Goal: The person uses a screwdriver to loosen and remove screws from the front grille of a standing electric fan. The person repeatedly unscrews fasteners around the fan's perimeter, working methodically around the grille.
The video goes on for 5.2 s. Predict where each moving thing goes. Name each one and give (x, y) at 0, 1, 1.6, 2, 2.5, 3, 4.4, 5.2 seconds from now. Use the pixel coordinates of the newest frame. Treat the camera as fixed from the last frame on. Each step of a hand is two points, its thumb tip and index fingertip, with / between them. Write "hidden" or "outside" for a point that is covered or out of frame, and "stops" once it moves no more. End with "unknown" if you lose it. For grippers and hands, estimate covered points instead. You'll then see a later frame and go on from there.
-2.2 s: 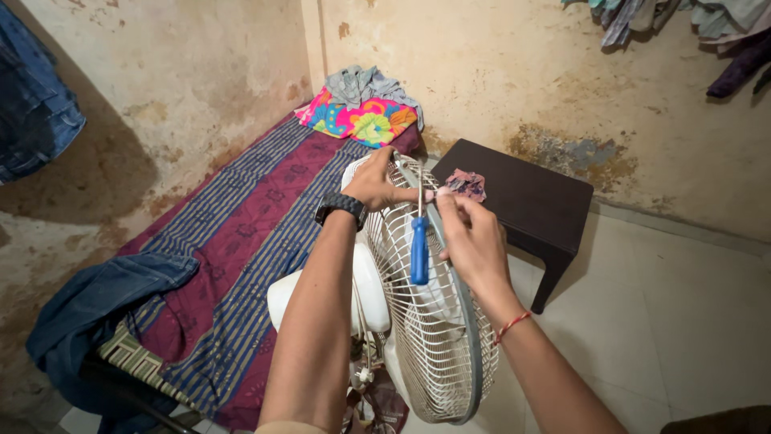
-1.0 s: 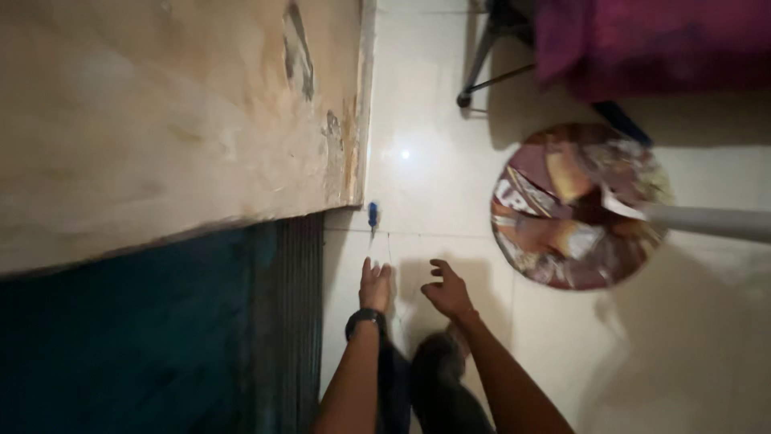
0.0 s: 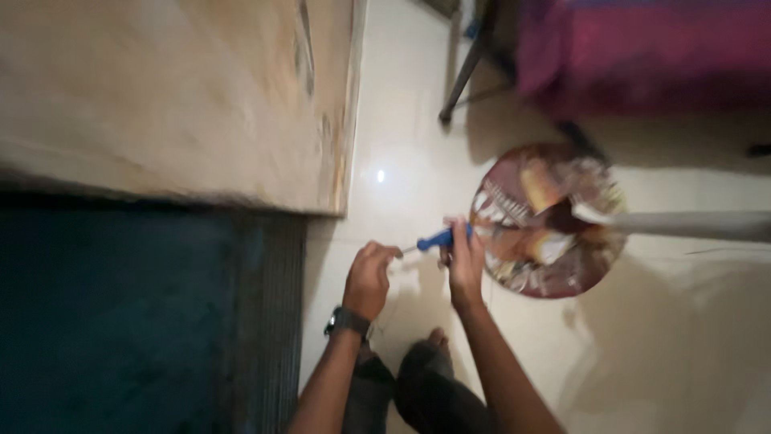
white standing electric fan: (663, 223) outside outside outside outside outside outside outside

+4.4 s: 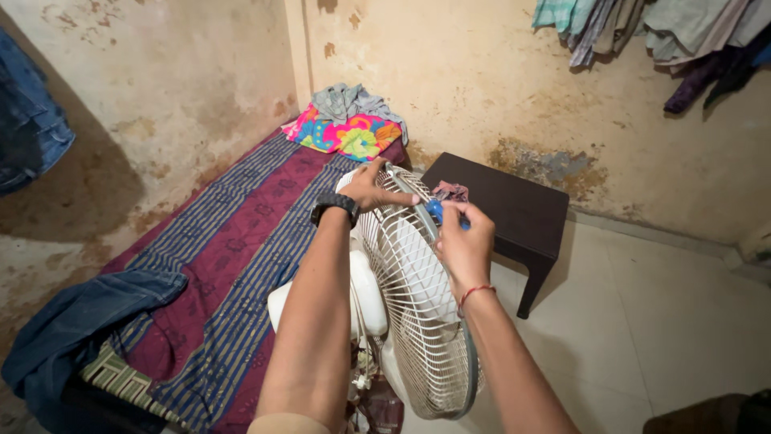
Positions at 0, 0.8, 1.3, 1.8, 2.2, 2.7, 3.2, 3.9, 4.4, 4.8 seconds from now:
right hand: (446, 206)/(439, 206) (434, 203)/(441, 190) (449, 200)/(443, 200) (431, 216)/(424, 199) (441, 203)/(438, 195) (433, 209)/(421, 188) (437, 204)/(433, 178) (451, 201)/(461, 183) (450, 208)/(450, 192) (447, 208)/(447, 193)

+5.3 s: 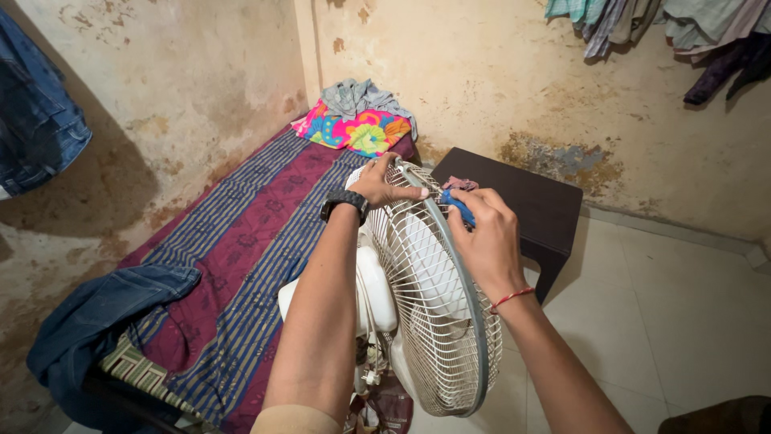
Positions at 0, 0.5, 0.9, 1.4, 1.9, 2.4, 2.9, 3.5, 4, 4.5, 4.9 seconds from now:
right hand: (453, 207)/(454, 191) (454, 207)/(454, 190) (455, 207)/(457, 192) (456, 190)/(454, 184) (463, 195)/(456, 193) (449, 194)/(444, 170) (459, 181)/(457, 185) (469, 195)/(460, 198) (465, 198)/(457, 200) (446, 202)/(448, 189) (447, 195)/(455, 175)

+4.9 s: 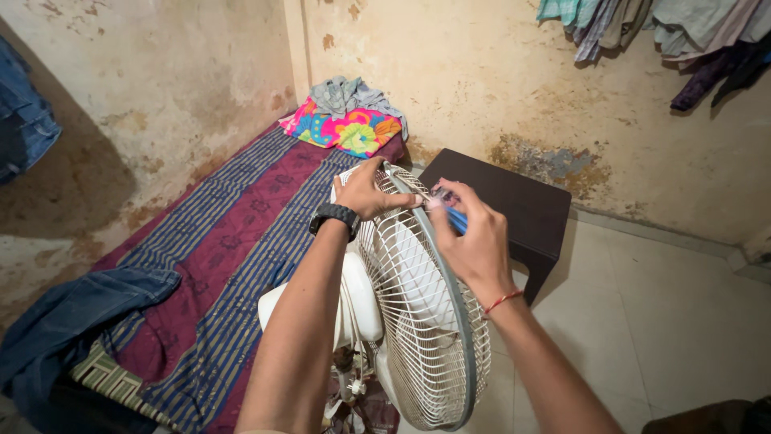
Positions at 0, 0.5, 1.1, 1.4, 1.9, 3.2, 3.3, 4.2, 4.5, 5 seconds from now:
blue-handled screwdriver: (443, 211) (435, 202) (454, 216) (481, 252) (463, 245) (460, 202) (456, 198) (444, 194) stops
left hand: (417, 206)/(380, 160) (419, 206)/(380, 161) (418, 205)/(381, 162) (402, 185)/(382, 166) (377, 157)/(375, 168) (410, 193)/(370, 149) stops
right hand: (438, 205)/(446, 184) (445, 205)/(442, 191) (461, 225)/(459, 218) (458, 282)/(482, 264) (449, 274)/(476, 244) (475, 203)/(479, 194) (473, 201)/(475, 193) (458, 192)/(464, 186) stops

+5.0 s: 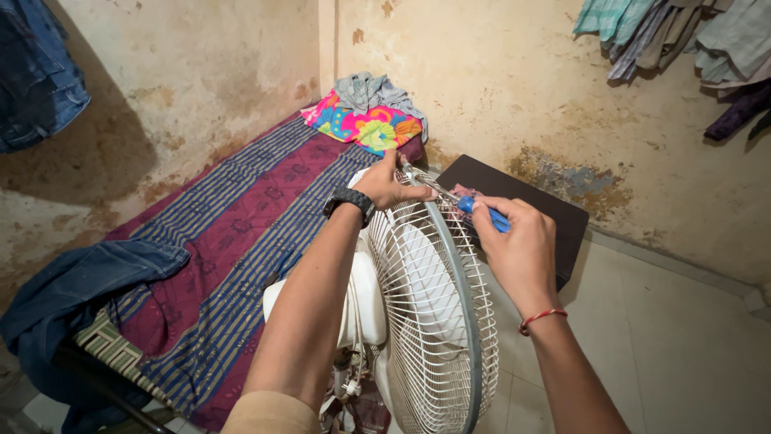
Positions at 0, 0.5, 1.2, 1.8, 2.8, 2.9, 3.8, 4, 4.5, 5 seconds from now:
left hand: (431, 197)/(398, 160) (431, 198)/(400, 164) (432, 199)/(403, 163) (432, 203)/(410, 162) (434, 200)/(413, 163) stops
right hand: (477, 205)/(482, 198) (473, 209)/(468, 200) (482, 204)/(473, 207) (475, 205)/(468, 205) (472, 198)/(470, 192) (484, 204)/(477, 204) (478, 205)/(482, 201) (477, 204)/(482, 201) (462, 205)/(460, 197) (477, 219)/(467, 206)

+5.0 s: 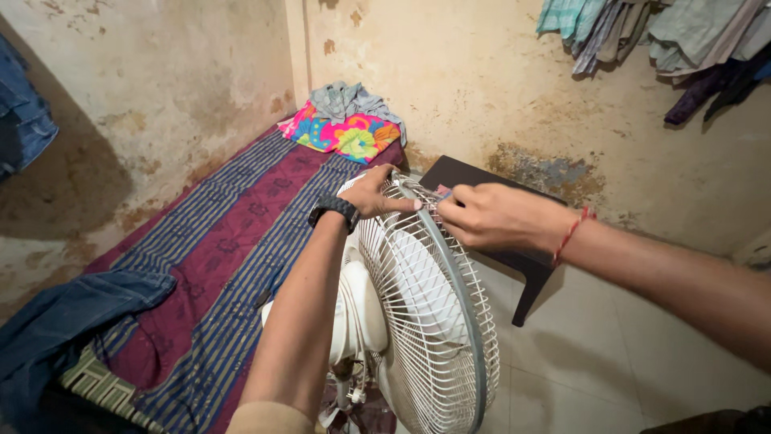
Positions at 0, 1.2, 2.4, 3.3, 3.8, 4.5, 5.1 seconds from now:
blue-handled screwdriver: (438, 205) (443, 222) (446, 220) (441, 217) (421, 214) (457, 208) (441, 212)
left hand: (417, 210)/(397, 171) (414, 211)/(395, 174) (415, 212)/(395, 174) (416, 211)/(397, 173) (413, 206)/(395, 172) (421, 203)/(391, 160) (409, 199)/(381, 159)
right hand: (462, 221)/(451, 209) (448, 222)/(452, 216) (473, 217)/(508, 165) (446, 226)/(450, 210) (435, 232)/(434, 223) (462, 205)/(473, 191) (450, 216)/(447, 210)

